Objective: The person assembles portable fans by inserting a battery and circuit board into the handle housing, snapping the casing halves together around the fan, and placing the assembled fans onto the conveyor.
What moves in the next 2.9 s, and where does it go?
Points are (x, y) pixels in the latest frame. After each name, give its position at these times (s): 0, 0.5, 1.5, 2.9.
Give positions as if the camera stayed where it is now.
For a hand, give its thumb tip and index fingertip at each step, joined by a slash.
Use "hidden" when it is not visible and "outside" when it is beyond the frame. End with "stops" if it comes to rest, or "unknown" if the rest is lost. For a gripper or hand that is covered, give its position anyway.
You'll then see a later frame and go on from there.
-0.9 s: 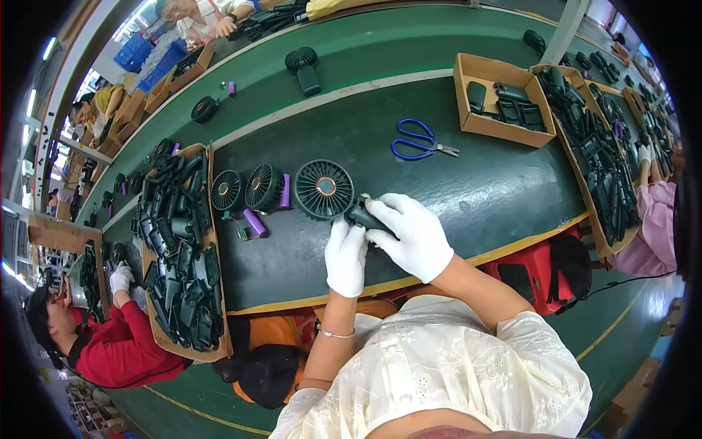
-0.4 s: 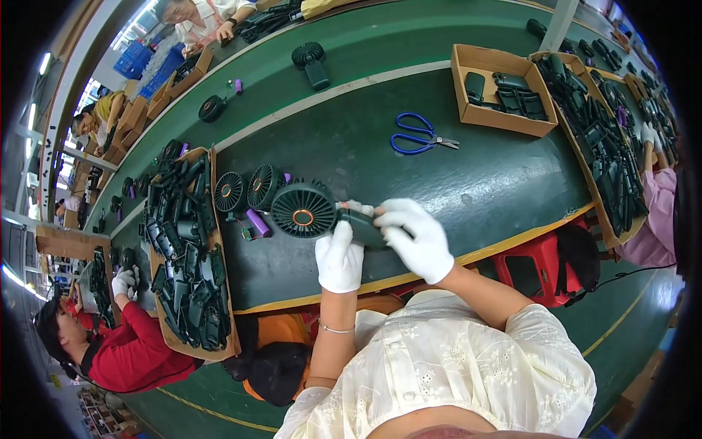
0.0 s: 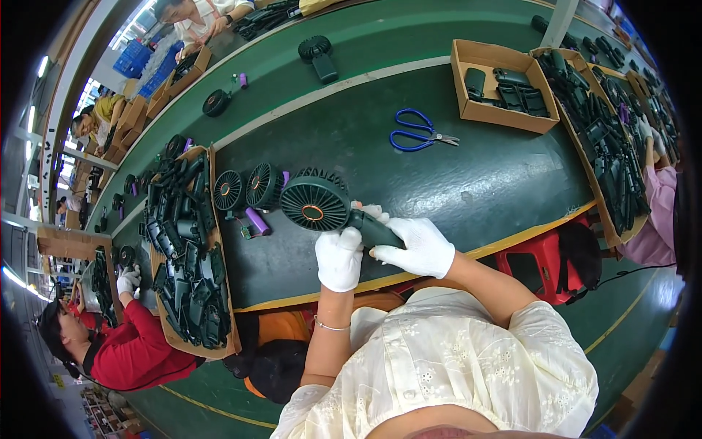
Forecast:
dark green handheld fan with handle: (335, 212) (340, 196) (339, 41) (339, 41)
dark green fan head with wired purple battery: (217, 103) (217, 103) (217, 103) (286, 80)
left hand: (350, 233)/(356, 204) (363, 221)/(360, 195) (358, 214)/(371, 198) (265, 267)/(268, 255)
right hand: (373, 255)/(382, 241) (382, 239)/(381, 236) (296, 67)/(296, 56) (313, 85)/(321, 80)

